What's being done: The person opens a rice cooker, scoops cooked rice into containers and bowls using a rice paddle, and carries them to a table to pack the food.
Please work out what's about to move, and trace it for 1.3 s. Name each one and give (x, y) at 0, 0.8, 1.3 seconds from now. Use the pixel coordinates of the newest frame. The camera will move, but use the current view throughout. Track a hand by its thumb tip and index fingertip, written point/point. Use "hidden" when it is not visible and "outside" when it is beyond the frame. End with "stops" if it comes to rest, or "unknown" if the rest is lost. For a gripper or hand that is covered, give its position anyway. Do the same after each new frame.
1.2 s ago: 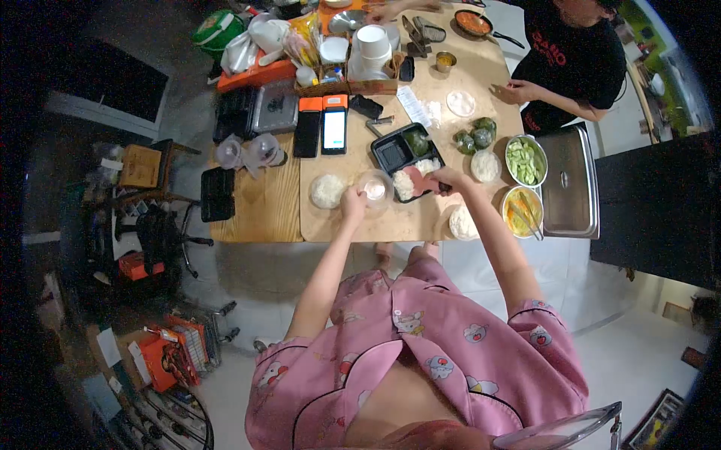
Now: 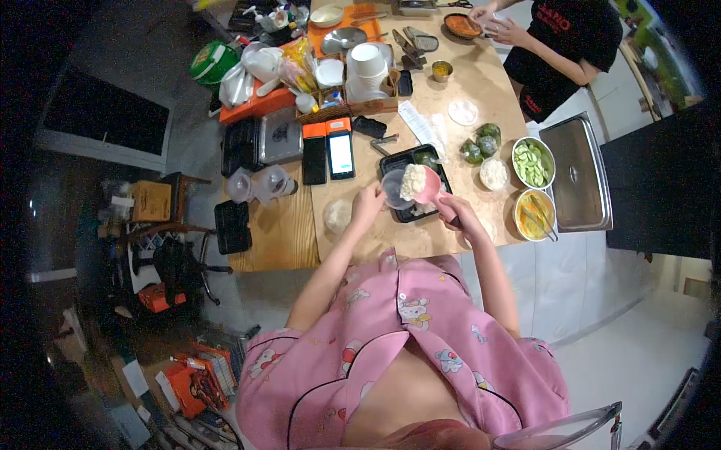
pink rice paddle: (428, 189) (373, 232) (419, 199)
clear round plastic container: (398, 189) (370, 236) (375, 231)
left hand: (381, 192)/(378, 197) (361, 238)/(361, 242) (362, 236)/(363, 241)
right hand: (443, 197)/(434, 201) (380, 240)/(383, 235) (426, 212)/(431, 203)

